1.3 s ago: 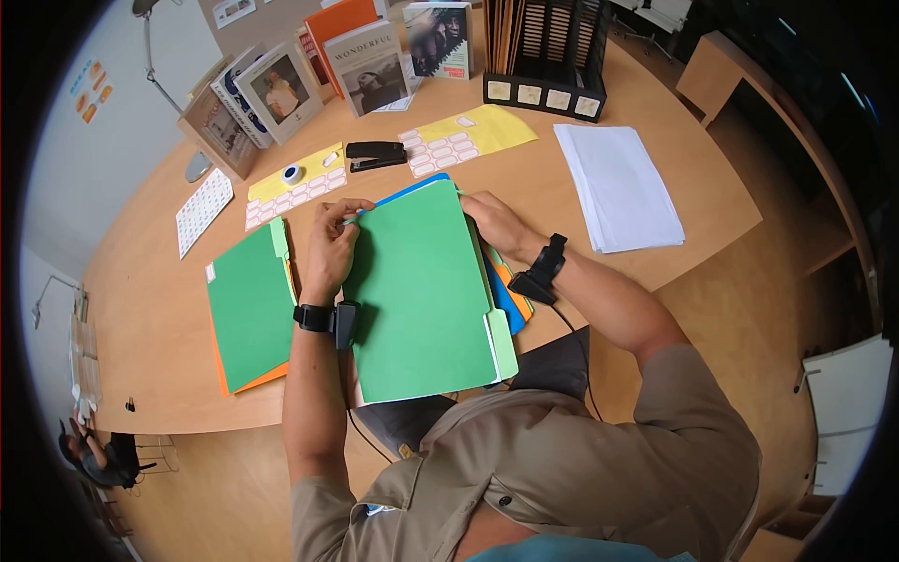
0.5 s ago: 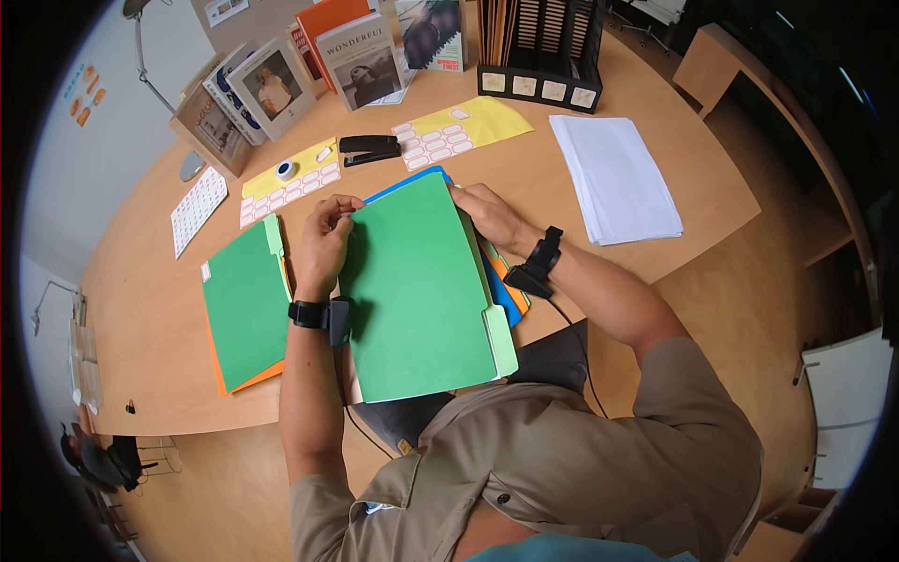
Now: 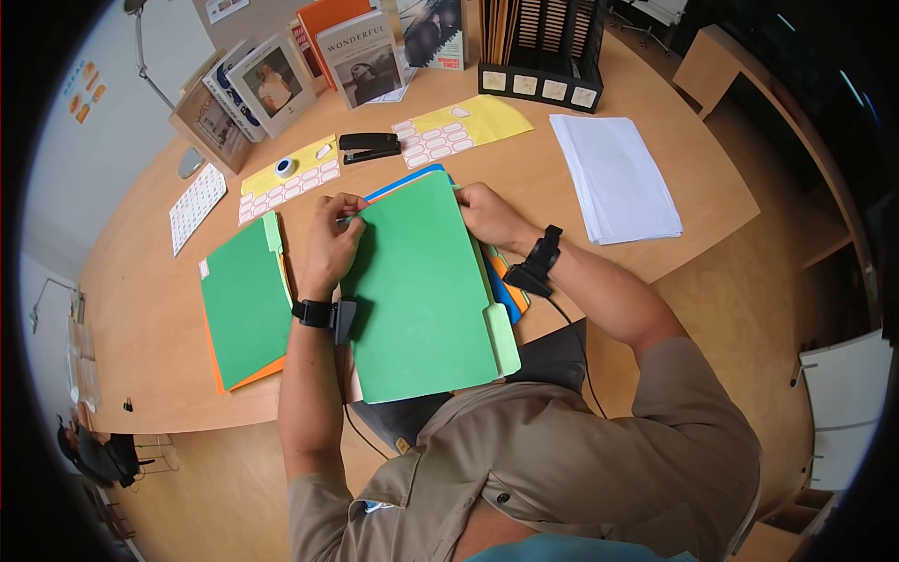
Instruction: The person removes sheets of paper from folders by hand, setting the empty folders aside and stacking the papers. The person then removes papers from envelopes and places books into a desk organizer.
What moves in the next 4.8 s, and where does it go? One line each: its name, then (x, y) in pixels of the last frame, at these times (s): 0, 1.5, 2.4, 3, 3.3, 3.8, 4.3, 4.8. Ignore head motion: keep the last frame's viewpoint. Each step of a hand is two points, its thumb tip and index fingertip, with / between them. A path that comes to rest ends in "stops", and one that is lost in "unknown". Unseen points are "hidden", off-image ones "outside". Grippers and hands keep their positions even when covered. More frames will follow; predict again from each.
green folder: (417, 288) (254, 296) (238, 298) stops
blue folder: (504, 298) (504, 298) (417, 274) (424, 272) (424, 272) (424, 274) (423, 272) (402, 268)
left hand: (354, 221)/(363, 209) (204, 256)/(206, 236) (366, 258)/(346, 211) (366, 257)/(342, 222) (365, 257)/(342, 219) (365, 258)/(337, 223) (350, 241)/(342, 212) (316, 209)/(322, 204)
right hand: (439, 200)/(430, 217) (641, 133)/(646, 133) (451, 187)/(447, 171) (441, 208)/(442, 176) (441, 206)/(441, 177) (441, 201)/(440, 179) (441, 197)/(436, 186) (430, 214)/(428, 201)

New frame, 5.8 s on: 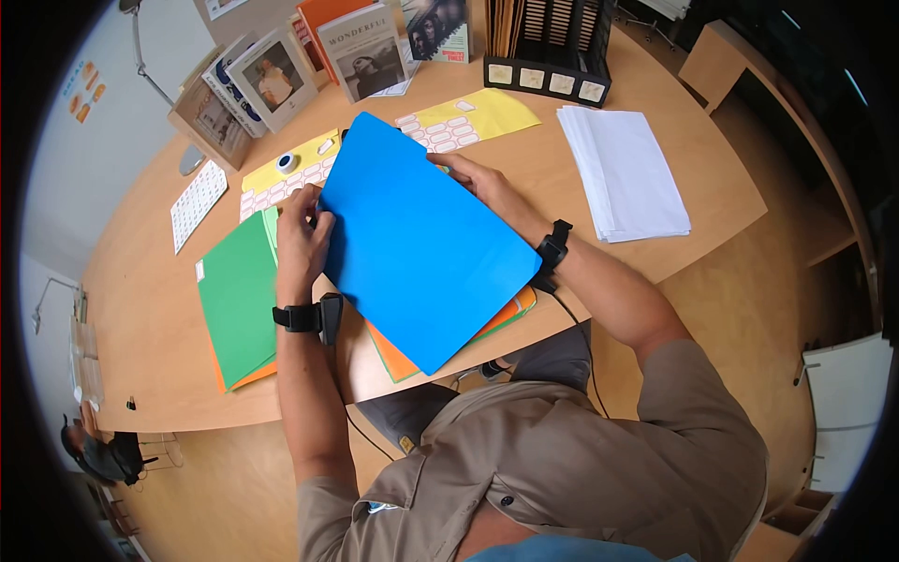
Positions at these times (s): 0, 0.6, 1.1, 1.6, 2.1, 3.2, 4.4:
blue folder: (424, 246) (409, 269) (404, 269) (400, 268) (420, 265) (237, 285) (232, 299)
orange folder: (396, 360) (396, 360) (396, 360) (396, 360) (396, 360) (396, 360) (426, 276)
white paper sheet: hidden (431, 199) (435, 207) (427, 206) hidden (456, 160) (625, 171)
left hand: (322, 213)/(323, 202) (334, 212)/(339, 197) (330, 206)/(333, 200) (328, 209)/(331, 190) (330, 212)/(331, 202) (187, 233)/(196, 218) (368, 257)/(341, 214)
right hand: (443, 191)/(424, 162) (443, 191)/(420, 172) (444, 196)/(433, 186) (442, 194)/(425, 182) (431, 212)/(424, 206) (508, 132)/(500, 125) (654, 135)/(664, 128)

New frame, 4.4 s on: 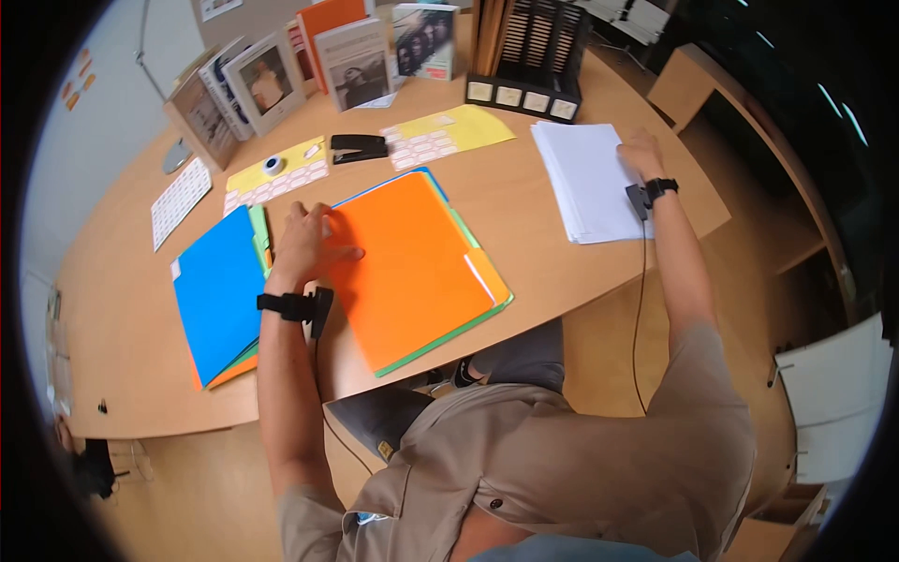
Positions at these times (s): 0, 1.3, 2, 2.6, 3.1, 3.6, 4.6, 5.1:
orange folder: (412, 270) (378, 241) (384, 238) (382, 239) (384, 241) (379, 257) (377, 257) (376, 246)
white paper sheet: (480, 280) (458, 265) (455, 253) (459, 261) (457, 265) (443, 288) (448, 295) (450, 274)
left hand: (352, 256)/(327, 214) (284, 206)/(287, 194) (284, 217)/(291, 206) (289, 211)/(296, 196) (303, 213)/(312, 183) (311, 220)/(319, 188) (294, 216)/(301, 200) (288, 214)/(292, 198)
right hand: (622, 149)/(631, 142) (431, 184)/(418, 160) (425, 199)/(404, 164) (424, 191)/(403, 209) (420, 199)/(404, 219) (412, 215)/(397, 220) (418, 206)/(401, 215) (421, 218)/(399, 222)

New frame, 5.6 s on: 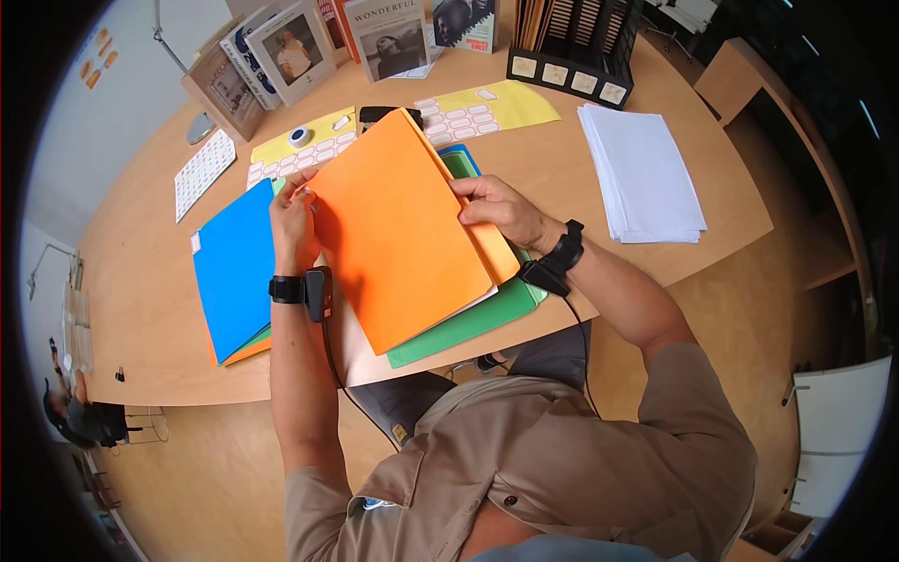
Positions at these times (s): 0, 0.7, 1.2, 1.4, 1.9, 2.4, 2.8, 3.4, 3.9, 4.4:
orange folder: (400, 233) (400, 230) (412, 226) (410, 230) (303, 242) (251, 267) (240, 271) stops
green folder: (471, 322) (471, 322) (471, 322) (471, 322) (471, 322) (471, 322) (471, 322) (438, 257) (439, 258) (428, 230)
white paper sheet: (485, 292) (464, 204) (451, 147) (448, 136) (489, 122) (636, 144) (642, 172) stops
left hand: (310, 192)/(314, 174) (309, 192)/(314, 171) (330, 195)/(328, 172) (327, 192)/(318, 177) (223, 171)/(231, 169) (198, 233)/(209, 218) (230, 189)/(226, 163) (386, 237)/(363, 183) (369, 222)/(347, 190) (318, 182)/(332, 183)
right hand: (461, 218)/(430, 211) (463, 202)/(440, 201) (462, 180)/(460, 184) (473, 164)/(478, 173) (559, 105)/(552, 104) (673, 148)/(668, 148) (675, 168)/(676, 170) (496, 164)/(493, 156) (473, 185)/(473, 185) (469, 184)/(462, 176)

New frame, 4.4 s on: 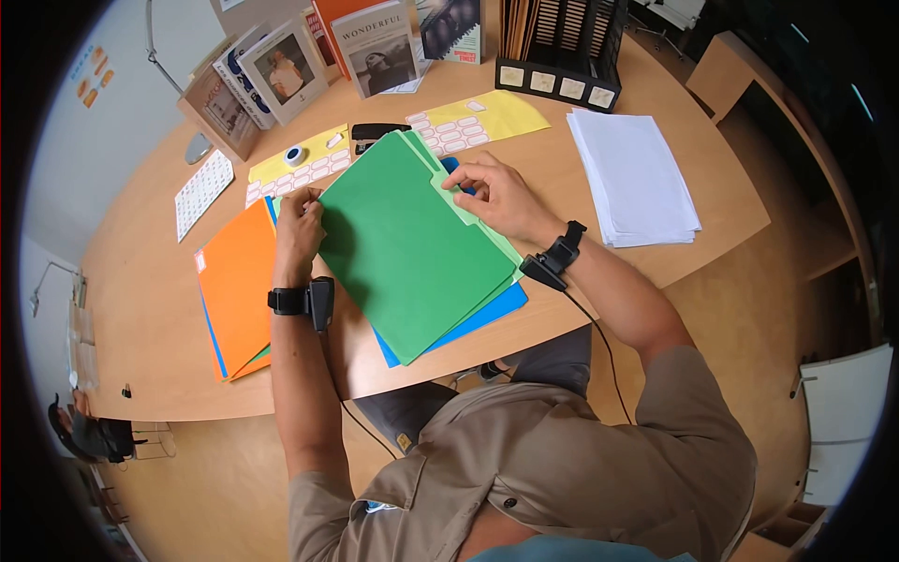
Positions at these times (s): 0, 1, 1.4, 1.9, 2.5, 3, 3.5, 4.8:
green folder: (417, 246) (423, 261) (426, 254) (406, 256) (410, 263) (411, 264) (430, 252) (214, 319)
white paper sheet: hidden hidden hidden hidden hidden (442, 198) (448, 132) (461, 181)
left hand: (314, 201)/(327, 201) (329, 201)/(334, 191) (340, 206)/(341, 183) (326, 201)/(335, 199) (323, 194)/(337, 203) (334, 193)/(349, 197) (352, 204)/(346, 177) (265, 218)/(243, 203)
right hand: (458, 197)/(452, 190) (470, 203)/(458, 186) (472, 183)/(467, 175) (453, 199)/(445, 191) (451, 207)/(436, 190) (442, 217)/(435, 199) (470, 170)/(461, 160) (512, 139)/(501, 135)

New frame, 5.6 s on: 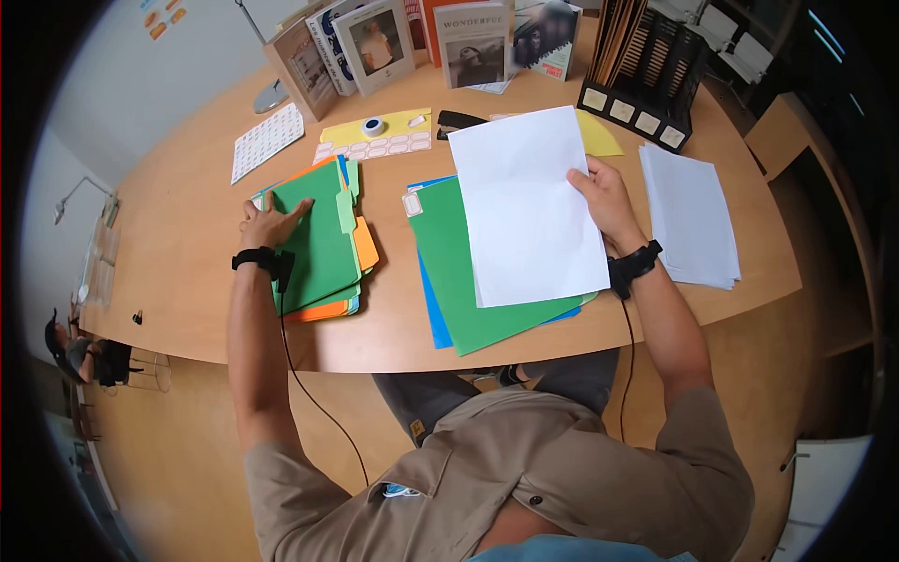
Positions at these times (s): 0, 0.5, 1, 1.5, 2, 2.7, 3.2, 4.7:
green folder: (309, 242) (311, 244) (324, 258) stops
green folder: (471, 274) (471, 274) (471, 274) (505, 259) (502, 257) (468, 220) (454, 237) (480, 233)
white paper sheet: (530, 208) (596, 159) (705, 195) (697, 220) stops
white paper sheet: hidden hidden hidden hidden hidden hidden (492, 275) (521, 151)
left hand: (310, 204)/(263, 194) (367, 196)/(324, 150) (365, 176)/(342, 140) (456, 250)/(440, 179) (435, 210)/(433, 175) (372, 169)/(375, 148) (376, 172)/(388, 164) (415, 184)/(420, 145)
right hand: (570, 172)/(559, 165) (649, 144)/(639, 136) (726, 194)/(721, 194) (723, 235)/(719, 197) (718, 230)/(722, 202) (524, 182)/(500, 153) (520, 215)/(513, 187) (529, 189)/(527, 202)

